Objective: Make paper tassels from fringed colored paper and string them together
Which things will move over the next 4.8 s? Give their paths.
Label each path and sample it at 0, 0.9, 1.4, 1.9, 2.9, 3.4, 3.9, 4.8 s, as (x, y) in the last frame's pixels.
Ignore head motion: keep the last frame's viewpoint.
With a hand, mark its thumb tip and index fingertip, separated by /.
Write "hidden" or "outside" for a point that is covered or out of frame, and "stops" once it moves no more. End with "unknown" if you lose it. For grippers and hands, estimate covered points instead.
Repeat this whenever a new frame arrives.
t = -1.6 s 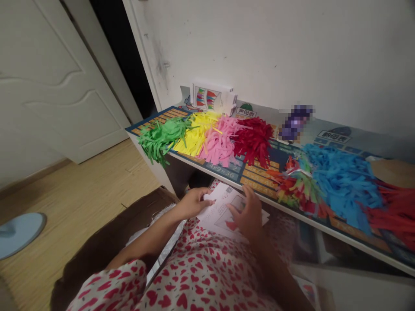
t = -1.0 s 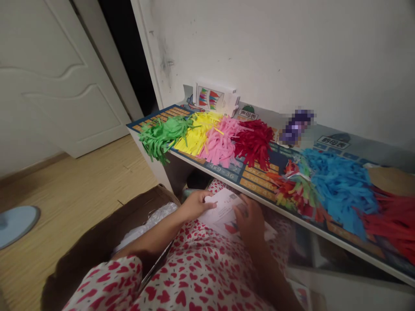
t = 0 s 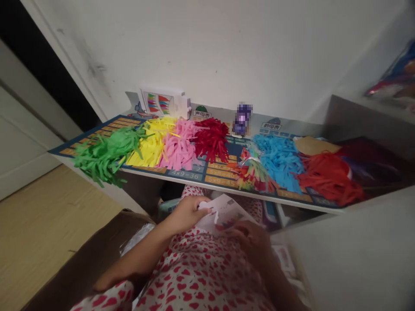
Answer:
white printed packaging card: (222, 216) (232, 239) (223, 235) (220, 236) (227, 232) (236, 221) (238, 219) (248, 222)
left hand: (212, 211)/(213, 212) (213, 242)/(220, 251) (218, 264)/(231, 242) (219, 242)/(233, 234) (232, 235)/(241, 233) (218, 212)/(215, 200) (225, 217)/(219, 200) (221, 221)/(219, 212)
right hand: (234, 228)/(235, 231) (231, 251)/(233, 211) (227, 246)/(217, 221) (232, 237)/(223, 227) (237, 230)/(233, 232) (266, 232)/(262, 235) (270, 230)/(269, 233) (274, 227)/(273, 233)

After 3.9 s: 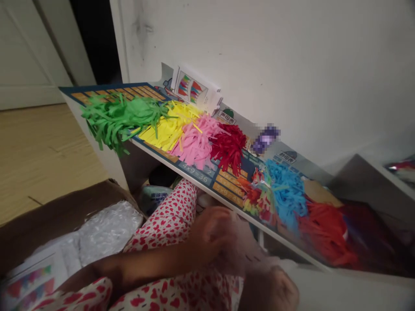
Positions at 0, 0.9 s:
white printed packaging card: (243, 246) (254, 254)
left hand: (234, 240)/(230, 217) (228, 243)/(228, 232)

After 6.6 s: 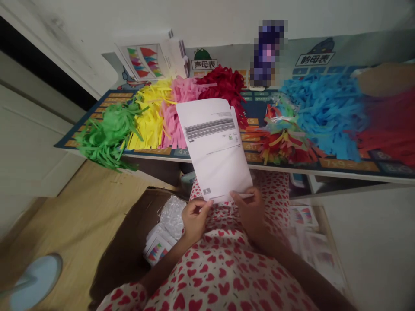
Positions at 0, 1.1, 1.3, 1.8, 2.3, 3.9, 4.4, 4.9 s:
white printed packaging card: (215, 150) (215, 151) (215, 153) (216, 159) (216, 158) (211, 157) (211, 158) (261, 126)
left hand: (210, 201)/(208, 205) (211, 201)/(204, 208) (209, 199)/(201, 192) (209, 202)/(200, 189) (205, 199)/(201, 189) (197, 196)/(198, 193) (195, 196)/(193, 193) (210, 183)/(215, 182)
right hand: (233, 192)/(245, 197) (233, 191)/(244, 195) (234, 193)/(246, 190) (241, 189)/(248, 178) (241, 192)/(245, 183) unknown

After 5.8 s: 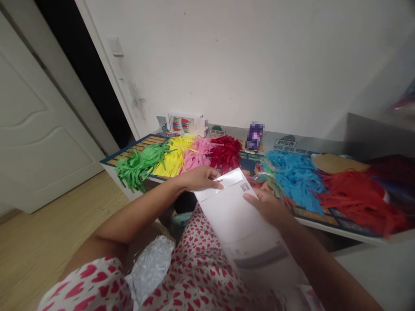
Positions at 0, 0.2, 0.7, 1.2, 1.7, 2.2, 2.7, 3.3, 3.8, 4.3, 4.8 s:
white printed packaging card: (245, 229) (248, 238) (236, 228) (224, 215) (222, 216) (219, 220) (218, 224) (220, 225) (222, 226) (218, 228) (218, 229)
left hand: (225, 191)/(223, 188) (224, 192)/(224, 190) (226, 190)/(230, 184) (221, 179)/(210, 169) (212, 181)/(207, 183) (211, 187)/(202, 182) (212, 187)/(211, 190) (220, 190)/(218, 193) (222, 183)/(218, 195) (222, 197)/(220, 194) (221, 194)/(221, 198)
right hand: (243, 196)/(240, 198) (244, 196)/(239, 199) (247, 185)/(238, 189) (250, 191)/(254, 192) (251, 194)/(252, 199) (244, 195)/(246, 188) (241, 195)/(241, 191) (239, 196)/(237, 197) (231, 191)/(224, 192) (225, 194)/(219, 196) (225, 191)/(222, 197)

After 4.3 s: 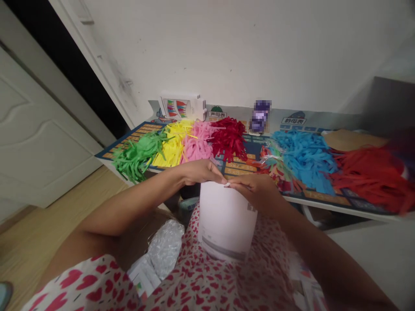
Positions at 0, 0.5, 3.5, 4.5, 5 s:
white printed packaging card: (227, 220) (227, 221) (238, 196) (235, 210) (229, 215)
brown cardboard sheet: (353, 141) (353, 141) (383, 120) (253, 185) (248, 184)
left hand: (229, 188)/(226, 185) (228, 185)/(227, 188) (227, 179)/(228, 171) (225, 196)/(222, 198) (219, 196)/(217, 191)
right hand: (232, 183)/(225, 186) (232, 181)/(228, 187) outside (280, 183)/(279, 173) (264, 177)/(260, 179)

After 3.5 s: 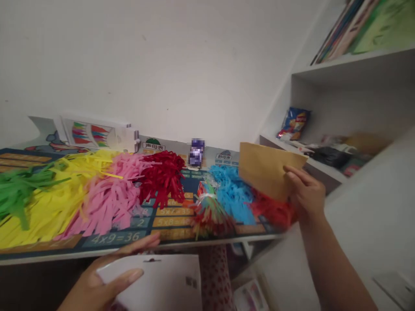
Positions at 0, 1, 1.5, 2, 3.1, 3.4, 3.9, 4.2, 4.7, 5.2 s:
white printed packaging card: (159, 285) outside outside outside (138, 296) (142, 288) outside (128, 304) (124, 257) (121, 244)
brown cardboard sheet: (269, 170) (180, 258) (172, 257) (177, 224) (172, 218) (170, 213) (196, 216) (223, 204) (263, 186) (263, 186)
left hand: (141, 259)/(150, 238) (133, 300)/(130, 300) (119, 306)/(125, 285) (119, 282)/(122, 271) (127, 288)/(123, 302) (116, 295)/(113, 306) (94, 310)/(105, 272) unknown
right hand: (285, 171)/(284, 165) (206, 256)/(205, 239) (188, 252)/(185, 252) outside (143, 272)/(161, 259) (160, 266)/(176, 264) (212, 226)/(211, 227) unknown

